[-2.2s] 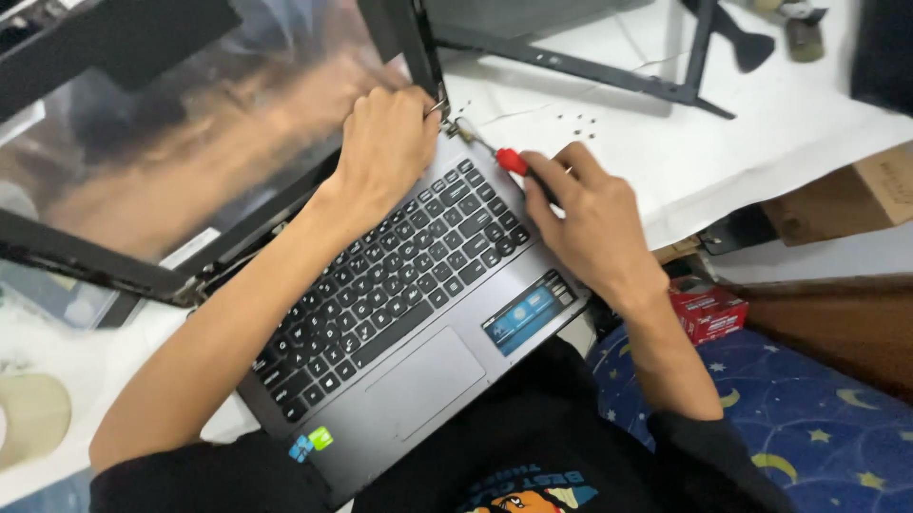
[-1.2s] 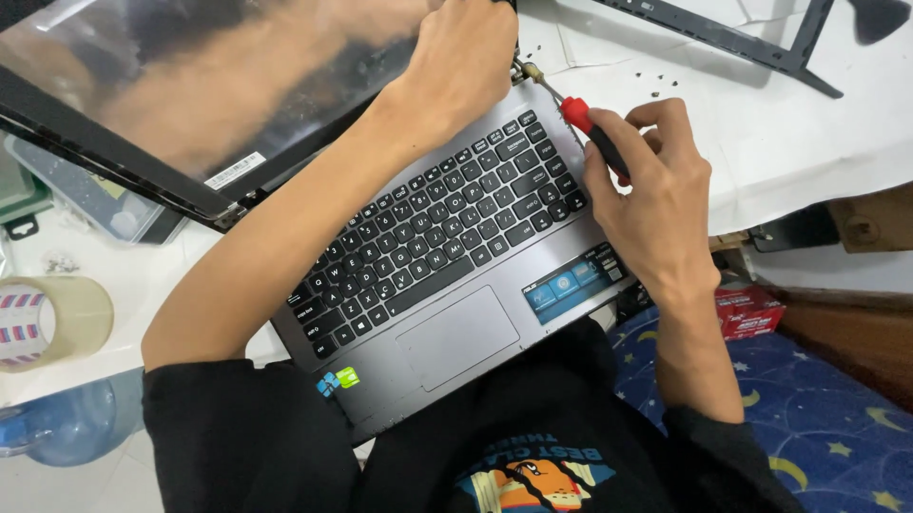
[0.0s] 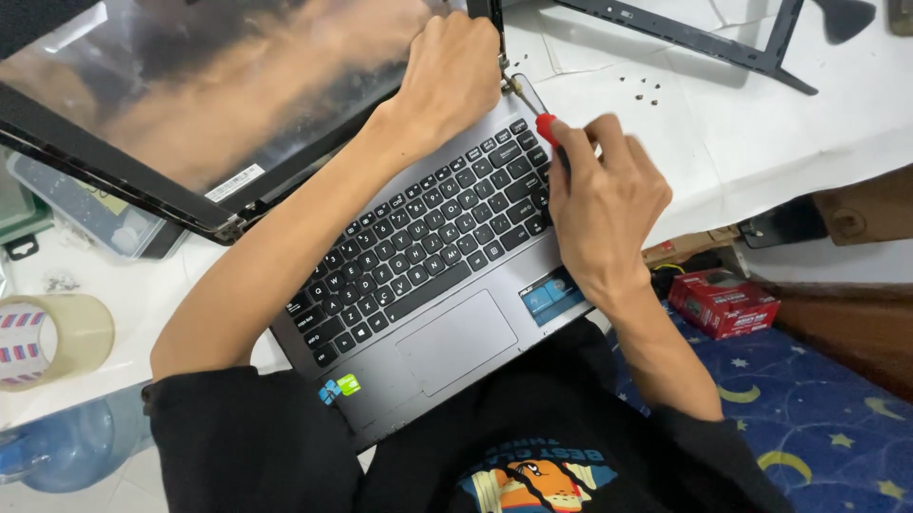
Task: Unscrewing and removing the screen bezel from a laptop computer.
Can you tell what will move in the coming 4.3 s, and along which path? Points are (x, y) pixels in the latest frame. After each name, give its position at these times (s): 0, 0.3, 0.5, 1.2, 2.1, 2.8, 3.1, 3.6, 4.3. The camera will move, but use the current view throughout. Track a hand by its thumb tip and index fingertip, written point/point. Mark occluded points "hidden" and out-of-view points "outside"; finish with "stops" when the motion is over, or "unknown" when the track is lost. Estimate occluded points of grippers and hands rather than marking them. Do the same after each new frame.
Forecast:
open grey laptop: (378, 207) (384, 203) (381, 203) (390, 195) stops
left hand: (457, 68)/(464, 76) (452, 69)/(461, 77) (451, 69)/(466, 80) (464, 72)/(480, 54) (458, 72)/(475, 51) (460, 61)/(470, 52) unknown
right hand: (558, 140)/(555, 124) (558, 132)/(572, 117) (552, 144)/(565, 122) (537, 138)/(561, 127) (568, 123)/(585, 164) (560, 141)/(578, 120) (545, 146)/(580, 116) (571, 120)/(574, 123) (569, 117)/(576, 109)

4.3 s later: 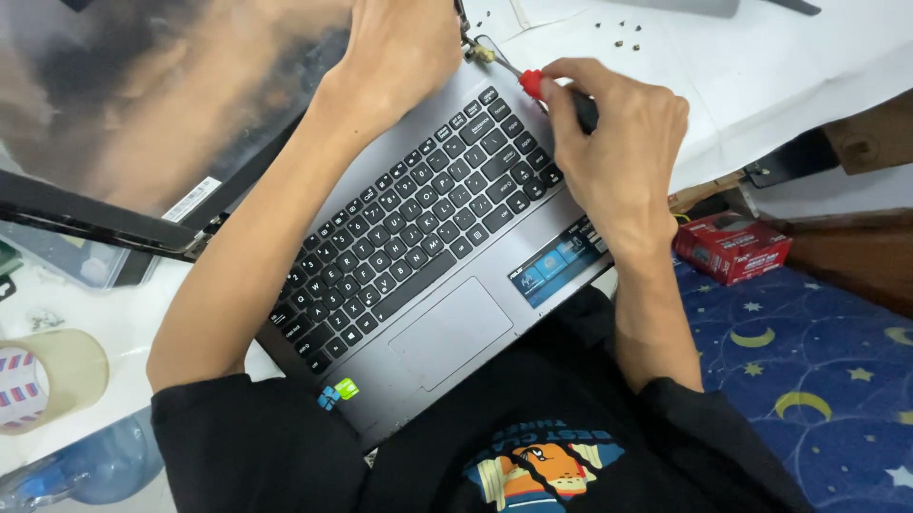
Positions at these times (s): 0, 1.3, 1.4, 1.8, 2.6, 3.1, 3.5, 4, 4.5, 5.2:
red and black screwdriver: (535, 84) (752, 25) (750, 24) (751, 53) (717, 27) (750, 39) (771, 8) (777, 20) (779, 12) (798, 7)
open grey laptop: (361, 188) (376, 184) stops
left hand: (408, 33)/(423, 14) (440, 35)/(432, 40) (442, 36)/(435, 40) (445, 35)/(433, 41) (434, 36)/(438, 45) stops
right hand: (542, 80)/(549, 70) (738, 25)/outside (728, 5)/outside outside/(664, 17) (669, 19)/(669, 12) (679, 10)/(683, 3) outside (693, 16)/(705, 10) (683, 8)/outside outside

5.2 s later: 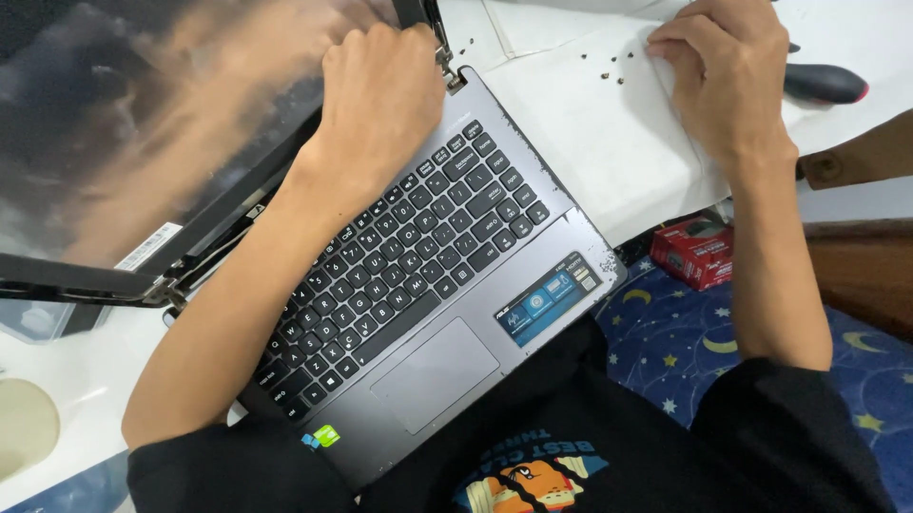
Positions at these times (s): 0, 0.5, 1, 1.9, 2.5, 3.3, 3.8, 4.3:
open grey laptop: (349, 219) (351, 221) (352, 220) (352, 219) (354, 218) (354, 213) (345, 225) (296, 223)
left hand: (406, 66)/(407, 79) (390, 82)/(407, 81) (407, 66)/(412, 73) (432, 61)/(425, 56) (436, 57)/(428, 57) (402, 95)/(394, 102) (6, 293)/(46, 281) outside
right hand: (660, 21)/(659, 40) (625, 41)/(620, 51) (499, 62)/(490, 27) (460, 62)/(447, 63) (454, 44)/(454, 52) (653, 30)/(652, 19) (618, 50)/(618, 47) (447, 51)/(425, 30)

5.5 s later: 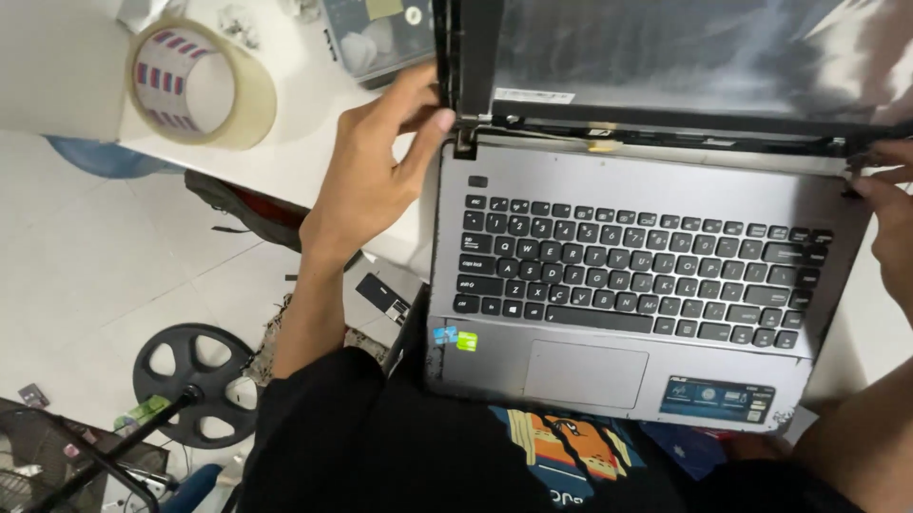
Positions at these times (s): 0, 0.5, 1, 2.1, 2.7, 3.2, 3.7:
red and black screwdriver: hidden hidden outside hidden hidden (630, 338) (528, 246)
open grey laptop: (649, 200) (660, 224) (682, 196) (689, 204) (651, 184) (573, 178) (587, 198)
left hand: (454, 115)/(460, 61) (481, 135)/(480, 92) (495, 120)/(474, 101) (474, 116)/(494, 83) (465, 119)/(486, 78) (455, 121)/(475, 103) (457, 119)/(462, 120)

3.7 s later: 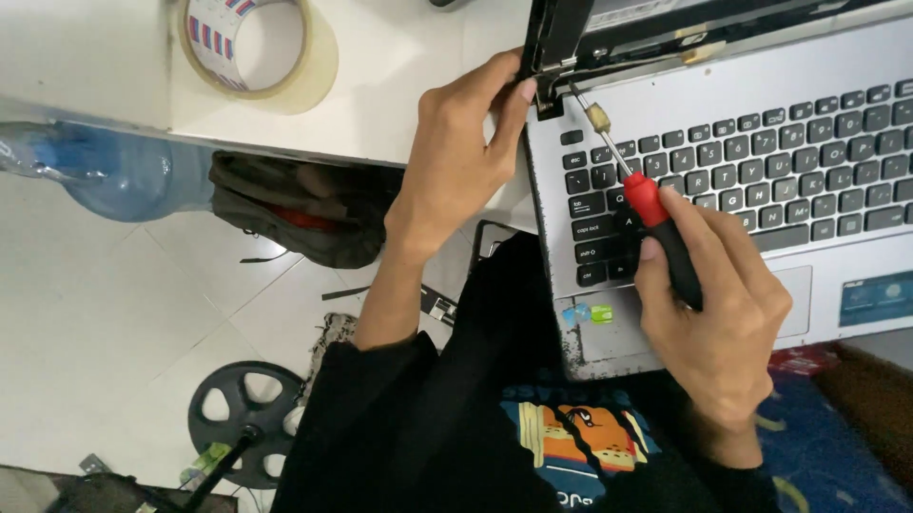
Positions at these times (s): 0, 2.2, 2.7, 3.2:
red and black screwdriver: (645, 200) hidden outside outside
open grey laptop: (756, 107) (758, 102) (832, 66) (826, 73)
left hand: (530, 85)/(533, 87) (521, 4)/outside (500, 0)/outside outside

